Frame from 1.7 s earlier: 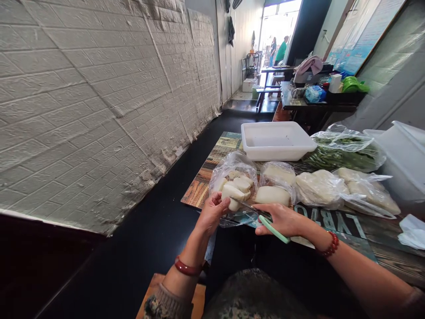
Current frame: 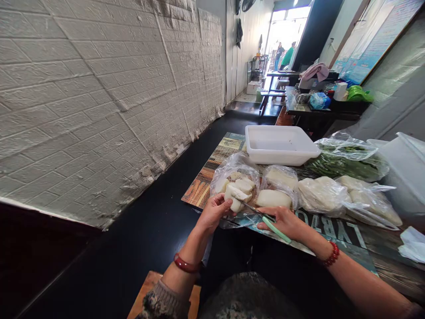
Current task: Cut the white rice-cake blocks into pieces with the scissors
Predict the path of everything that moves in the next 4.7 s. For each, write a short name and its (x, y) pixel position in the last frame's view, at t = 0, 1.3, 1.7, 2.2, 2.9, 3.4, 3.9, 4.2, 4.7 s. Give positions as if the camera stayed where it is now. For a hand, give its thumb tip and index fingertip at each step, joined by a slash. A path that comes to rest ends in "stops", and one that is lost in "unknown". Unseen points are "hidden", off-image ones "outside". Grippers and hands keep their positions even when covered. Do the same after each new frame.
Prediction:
scissors with mint-green handles: (262, 216) (258, 214) (258, 214) (259, 214) (259, 216) (257, 216) (254, 214) (253, 213) (254, 204)
left hand: (234, 201)/(235, 199) (234, 199)/(234, 200) (233, 199)/(233, 197) (233, 199)/(234, 197) (233, 200)/(235, 203) (234, 201)/(234, 203) (233, 199)/(235, 203) (234, 199)/(235, 204) (234, 188)/(235, 192)
right hand: (258, 226)/(251, 217) (253, 223)/(247, 215) (255, 227)/(249, 211) (256, 230)/(251, 207) (254, 232)/(248, 215) (251, 225)/(250, 223) (249, 226)/(245, 216) (248, 226)/(244, 211) (247, 210)/(249, 211)

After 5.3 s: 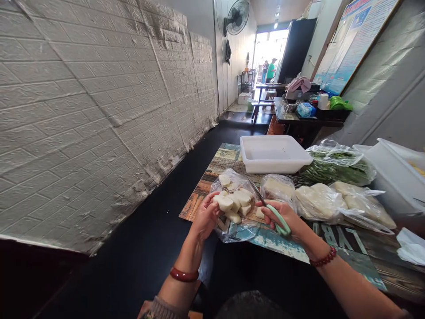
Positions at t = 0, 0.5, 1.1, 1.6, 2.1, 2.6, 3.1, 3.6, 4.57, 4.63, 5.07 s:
scissors with mint-green handles: (266, 205) (275, 225) (271, 232) (271, 233) (265, 236) (261, 235) (258, 234) (257, 233) (256, 234) (256, 234) (252, 230)
small white rice-cake chunk: (224, 202) (225, 209) (242, 203) (245, 210) (240, 209) (235, 213) (233, 213) (234, 214) (230, 215) (230, 215) (233, 218)
left hand: (220, 202)/(220, 194) (219, 207)/(217, 205) (241, 209)/(237, 199) (247, 214)/(242, 202) (241, 214)/(236, 198) (237, 217)/(231, 204) (235, 217)/(231, 206) (235, 218)/(231, 206) (232, 216)/(228, 206) (232, 216)/(228, 206) (236, 221)/(231, 210)
right hand: (259, 209)/(254, 208) (271, 229)/(262, 224) (268, 243)/(259, 232) (269, 246)/(258, 228) (264, 261)/(259, 225) (259, 260)/(254, 223) (254, 255)/(251, 226) (255, 256)/(251, 224) (254, 252)/(252, 231) (255, 254)/(252, 230) (249, 248)/(247, 225)

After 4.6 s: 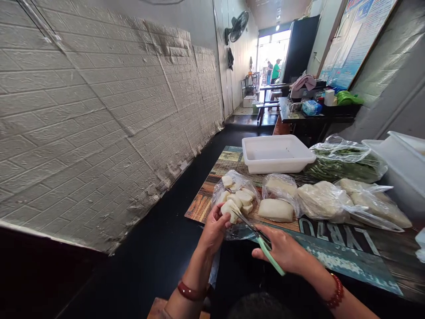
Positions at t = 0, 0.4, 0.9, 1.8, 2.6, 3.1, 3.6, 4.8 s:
scissors with mint-green handles: (256, 231) (252, 228) (261, 228) (277, 228) (277, 228) (272, 187) (242, 176) (268, 157)
clear plastic bag of rice-cake pieces: (236, 195) (236, 195) (236, 195) (234, 205) (233, 203) (237, 206) (237, 207) (246, 192)
left hand: (231, 213)/(228, 204) (234, 217)/(231, 208) (235, 219)/(232, 209) (235, 185)/(235, 176) (228, 176)/(224, 179) (231, 179)/(225, 179) (229, 175)/(227, 172) (233, 185)/(229, 181)

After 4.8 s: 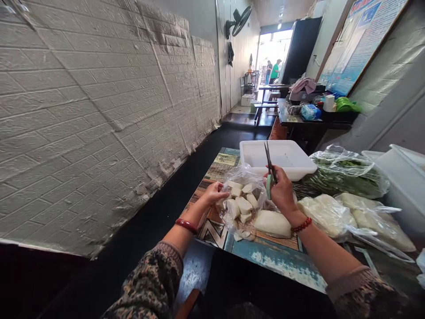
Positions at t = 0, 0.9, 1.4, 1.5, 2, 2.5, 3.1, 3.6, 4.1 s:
scissors with mint-green handles: (270, 168) (279, 177) (284, 174) (284, 174) (285, 175) (281, 172) (289, 168) (246, 178) (246, 176)
left hand: (229, 195)/(224, 189) (211, 181)/(210, 181) (221, 184)/(215, 175) (227, 191)/(218, 173) (220, 186)/(225, 182) (235, 181)/(237, 179) (235, 189)/(233, 183) (229, 184)/(233, 181) (234, 184)/(235, 182)
right hand: (266, 176)/(267, 167) (278, 186)/(276, 176) (275, 184)/(278, 174) (275, 182)/(278, 173) (278, 184)/(280, 172) (274, 182)/(276, 171) (278, 176)/(285, 164) (255, 189)/(249, 179) (257, 189)/(250, 178)

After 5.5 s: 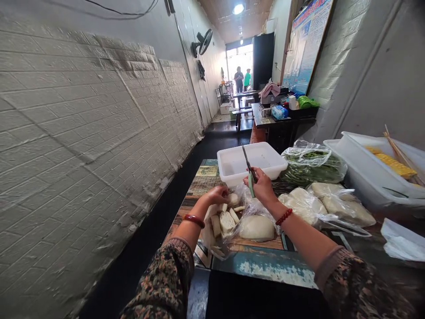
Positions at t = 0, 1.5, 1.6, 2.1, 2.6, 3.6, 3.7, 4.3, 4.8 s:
scissors with mint-green handles: (250, 171) (237, 177) (235, 178) (239, 163) (242, 165) (287, 227) (290, 236) (299, 246) (306, 244)
clear plastic bag of rice-cake pieces: (226, 220) (223, 220) (223, 221) (217, 221) (220, 221) (220, 209) stops
large white rice-cake block: (257, 228) (257, 228) (257, 228) (257, 228) (257, 228) (257, 228) (257, 228) (263, 231) (261, 245)
left hand: (226, 203)/(228, 199) (208, 192)/(210, 189) (208, 192)/(206, 190) (209, 198)/(209, 191) (214, 202)/(216, 191) (231, 248)/(234, 239) (243, 250)/(246, 239) (261, 246)/(259, 227) (262, 259)/(260, 236)
right hand: (245, 180)/(247, 170) (240, 187)/(235, 176) (239, 187)/(234, 177) (238, 174)/(239, 165) (243, 175)/(239, 164) (282, 234)/(273, 216) (289, 249)/(279, 229) (299, 257)/(285, 239) (300, 254)/(291, 233)

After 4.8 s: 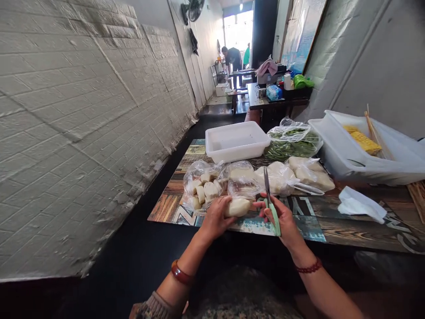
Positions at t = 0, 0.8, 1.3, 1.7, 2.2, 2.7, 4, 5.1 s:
scissors with mint-green handles: (270, 201) (243, 203) (226, 204) (221, 193) (223, 190) (225, 191) (225, 192) (216, 193)
large white rice-cake block: (237, 207) (200, 207) (192, 201) (190, 194) (194, 190) stops
left hand: (235, 216)/(235, 199) (194, 215)/(197, 197) (187, 202)/(190, 190) (188, 195)/(188, 185) (195, 188)/(194, 180) (196, 188)/(196, 179) (199, 188)/(198, 181) (194, 188)/(199, 182)

